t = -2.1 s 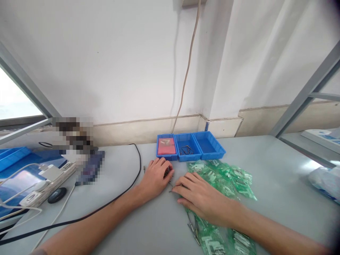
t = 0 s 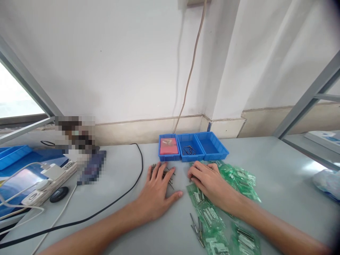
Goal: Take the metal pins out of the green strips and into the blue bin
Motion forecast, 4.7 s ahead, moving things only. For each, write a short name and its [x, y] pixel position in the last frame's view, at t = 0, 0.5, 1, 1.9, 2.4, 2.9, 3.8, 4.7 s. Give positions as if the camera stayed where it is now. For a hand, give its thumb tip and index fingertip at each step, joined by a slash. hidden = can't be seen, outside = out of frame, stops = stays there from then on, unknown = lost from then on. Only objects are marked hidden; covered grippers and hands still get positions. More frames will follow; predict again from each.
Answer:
single metal pin: hidden hidden [198, 163] [203, 153] [203, 152] [203, 152] [202, 151] [196, 155]
bunch of metal pins: [166, 176] [169, 177] [175, 176] stops
left hand: [181, 194]/[176, 170] [179, 187]/[176, 172] [183, 181]/[183, 173] [182, 180]/[180, 174] [184, 182]/[180, 176] [184, 180]/[181, 176] [182, 180]/[180, 176] [182, 179]/[177, 172]
right hand: [195, 175]/[193, 181] [195, 174]/[193, 180] [196, 164]/[194, 168] [203, 152]/[199, 152] [204, 151]/[198, 153] [204, 151]/[198, 153] [203, 152]/[197, 153] [200, 155]/[197, 157]

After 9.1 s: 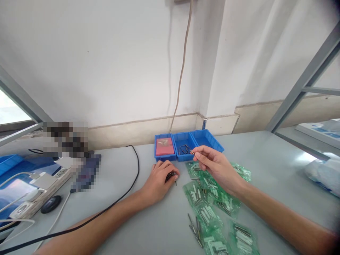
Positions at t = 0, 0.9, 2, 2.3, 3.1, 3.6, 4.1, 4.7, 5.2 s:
single metal pin: [193, 152] [191, 153] [191, 154] [191, 154] [191, 154] [195, 149] [199, 153] [189, 165] [192, 158]
right hand: [196, 152]/[192, 153] [194, 153]/[192, 154] [194, 153]/[192, 155] [194, 153]/[192, 155] [194, 153]/[191, 155] [198, 149]/[195, 151] [199, 148]/[194, 153] [193, 161]/[189, 168] [194, 154]/[189, 158]

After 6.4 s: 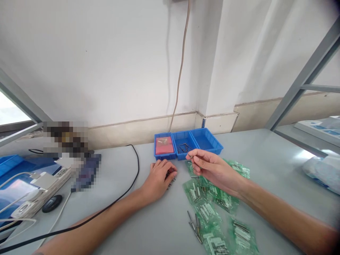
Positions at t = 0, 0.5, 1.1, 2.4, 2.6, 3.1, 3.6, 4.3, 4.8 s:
single metal pin: [191, 158] [190, 152] [190, 156] [190, 155] [190, 155] [191, 151] [195, 149] stops
right hand: [193, 156]/[188, 159] [192, 155]/[191, 158] [190, 157]/[195, 159] [190, 157]/[195, 159] [191, 157]/[194, 159] [192, 154]/[193, 156] [197, 148]/[194, 154] [197, 146]/[196, 152] [197, 147]/[197, 152]

